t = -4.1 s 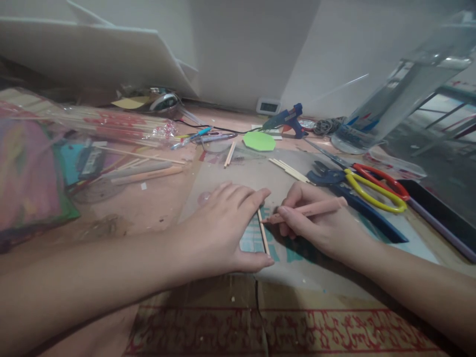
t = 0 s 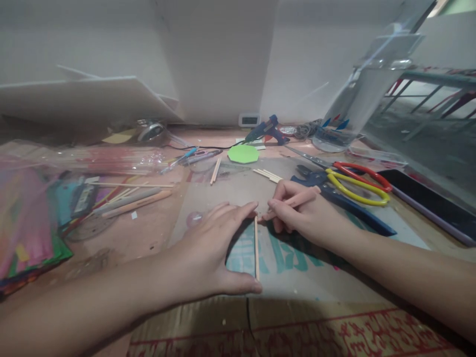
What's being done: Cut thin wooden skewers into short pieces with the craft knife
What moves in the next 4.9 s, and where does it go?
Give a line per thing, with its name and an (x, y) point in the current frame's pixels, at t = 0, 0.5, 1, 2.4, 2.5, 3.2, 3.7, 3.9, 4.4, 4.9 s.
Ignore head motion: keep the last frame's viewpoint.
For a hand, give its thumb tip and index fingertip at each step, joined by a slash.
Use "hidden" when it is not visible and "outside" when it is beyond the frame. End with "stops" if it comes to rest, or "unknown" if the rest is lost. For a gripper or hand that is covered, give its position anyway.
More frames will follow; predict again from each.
pink craft knife: (292, 203) (291, 200) (297, 202) (290, 206) (290, 204) (282, 214) (302, 203) (296, 228) (304, 245) (303, 245)
short wooden skewer piece: (257, 248) (256, 248) (256, 247) (256, 250) (256, 249) (255, 239) (253, 238) stops
left hand: (261, 291)/(257, 208) (258, 289)/(255, 202) (255, 287)/(256, 203) (260, 294)/(261, 205) (260, 292)/(261, 204) (261, 266)/(261, 197) (259, 270)/(255, 194) (257, 268)/(251, 196) stops
right hand: (266, 203)/(277, 212) (268, 198)/(281, 208) (270, 200)/(284, 210) (265, 204)/(278, 215) (267, 198)/(278, 212) (253, 233)/(267, 217) (280, 194)/(263, 207) (265, 230)/(261, 241) (262, 258)/(282, 258) (261, 254)/(282, 254)

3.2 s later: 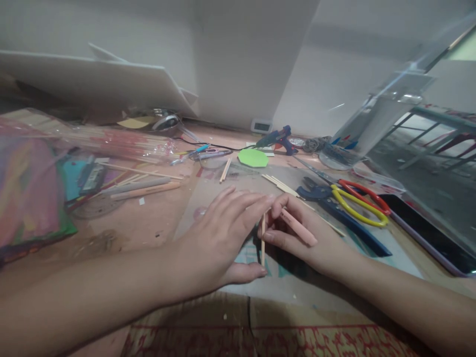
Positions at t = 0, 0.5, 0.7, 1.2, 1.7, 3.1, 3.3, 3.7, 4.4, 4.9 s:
pink craft knife: (292, 221) (314, 213) (305, 236) (310, 252) (309, 253) (299, 231) (302, 228) (303, 229) (298, 226) (294, 218)
left hand: (263, 269)/(276, 202) (259, 272)/(266, 198) (258, 270)/(260, 200) (259, 270)/(260, 199) (258, 268)/(261, 200) (258, 270)/(263, 203) stops
right hand: (261, 235)/(276, 222) (293, 201)/(274, 212) (273, 234)/(268, 244) (268, 260)/(287, 263) (267, 257)/(287, 259) (262, 232)/(279, 235) (264, 227)/(282, 231) (269, 227)/(284, 234) (266, 224)/(282, 231) (267, 214)/(280, 222)

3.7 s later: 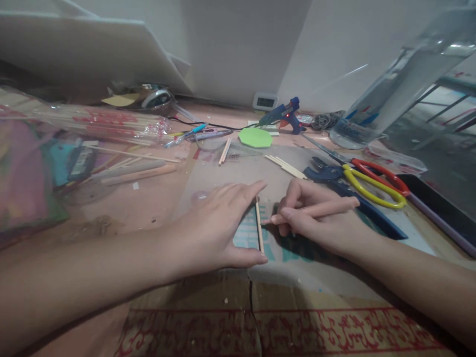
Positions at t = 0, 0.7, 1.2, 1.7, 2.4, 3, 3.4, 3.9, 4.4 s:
pink craft knife: (312, 211) (306, 208) (302, 200) (304, 199) (303, 201) (300, 196) (299, 194) (300, 195) (319, 181)
left hand: (262, 255)/(269, 185) (261, 258)/(268, 187) (261, 258)/(267, 187) (262, 259)/(267, 186) (261, 258)/(267, 186) (262, 259)/(268, 187) (263, 259)/(268, 187) (261, 259)/(268, 186) (266, 263)/(270, 177)
right hand: (272, 210)/(290, 217) (270, 207)/(287, 214) (270, 196)/(285, 205) (272, 195)/(286, 208) (270, 198)/(287, 211) (267, 192)/(283, 200) (267, 193)/(283, 204) (270, 191)/(285, 206) (290, 167)/(292, 178)

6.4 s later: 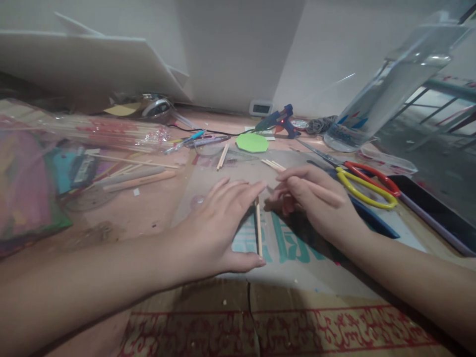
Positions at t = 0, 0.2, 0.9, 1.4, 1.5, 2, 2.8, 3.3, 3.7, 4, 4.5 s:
pink craft knife: (309, 186) (297, 195) (292, 202) (305, 215) (306, 219) (309, 229) (307, 231) (307, 227) (306, 220) (305, 219) (302, 218)
left hand: (260, 261)/(267, 189) (261, 253)/(271, 188) (262, 256)/(277, 184) (261, 257)/(261, 185) (261, 257)/(262, 186) (260, 255)/(259, 183) (259, 255)/(258, 185) stops
right hand: (280, 181)/(280, 188) (266, 201)/(280, 197) (256, 219)/(276, 204) (269, 218)/(276, 232) (267, 231)/(284, 239) (265, 239)/(286, 243) (265, 240)/(285, 243) (266, 234)/(285, 237) (265, 227)/(284, 232) (265, 226)/(284, 231) (263, 225)/(281, 229)

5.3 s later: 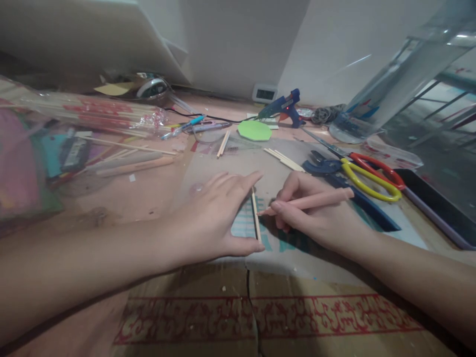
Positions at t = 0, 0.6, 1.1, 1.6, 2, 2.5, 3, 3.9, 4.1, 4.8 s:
pink craft knife: (306, 202) (307, 199) (306, 199) (303, 192) (312, 196) (321, 187) (304, 192) (300, 190) (298, 188) (299, 186)
left hand: (258, 243)/(263, 177) (258, 246)/(261, 178) (258, 246)/(262, 179) (259, 248)/(263, 177) (261, 251)/(264, 179) (260, 249)/(265, 179) (260, 249)/(264, 179) (260, 249)/(265, 180) (261, 249)/(266, 181) (263, 256)/(263, 177)
right hand: (265, 207)/(284, 212) (264, 203)/(284, 208) (266, 201)/(283, 210) (267, 192)/(281, 203) (276, 203)/(285, 204) (285, 187)/(286, 194) (272, 194)/(284, 202) (268, 192)/(281, 203) (268, 188)/(279, 196) (271, 185)/(281, 196)

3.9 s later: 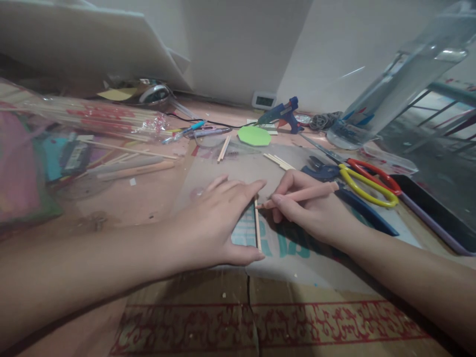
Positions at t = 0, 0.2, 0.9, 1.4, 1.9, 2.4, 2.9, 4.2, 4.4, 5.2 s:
pink craft knife: (300, 195) (297, 193) (298, 191) (296, 188) (299, 191) (299, 186) (296, 186) (319, 185) (312, 191) (297, 200)
short wooden skewer piece: (257, 224) (257, 225) (258, 226) (258, 225) (259, 225) (259, 224) (259, 225) (259, 222) (260, 214) (264, 217)
left hand: (260, 254)/(265, 185) (261, 255)/(266, 186) (263, 261)/(263, 182) (260, 262)/(262, 187) (259, 261)/(261, 186) (261, 259)/(263, 186) (261, 258)/(263, 185) (259, 252)/(268, 180) (258, 240)/(273, 175) (259, 236)/(280, 178)
right hand: (268, 197)/(280, 208) (268, 192)/(279, 201) (271, 190)/(281, 200) (270, 186)/(278, 201) (272, 190)/(281, 198) (273, 185)/(281, 194) (271, 184)/(280, 194) (282, 176)/(277, 182) (275, 191)/(284, 188) (261, 214)/(273, 196)

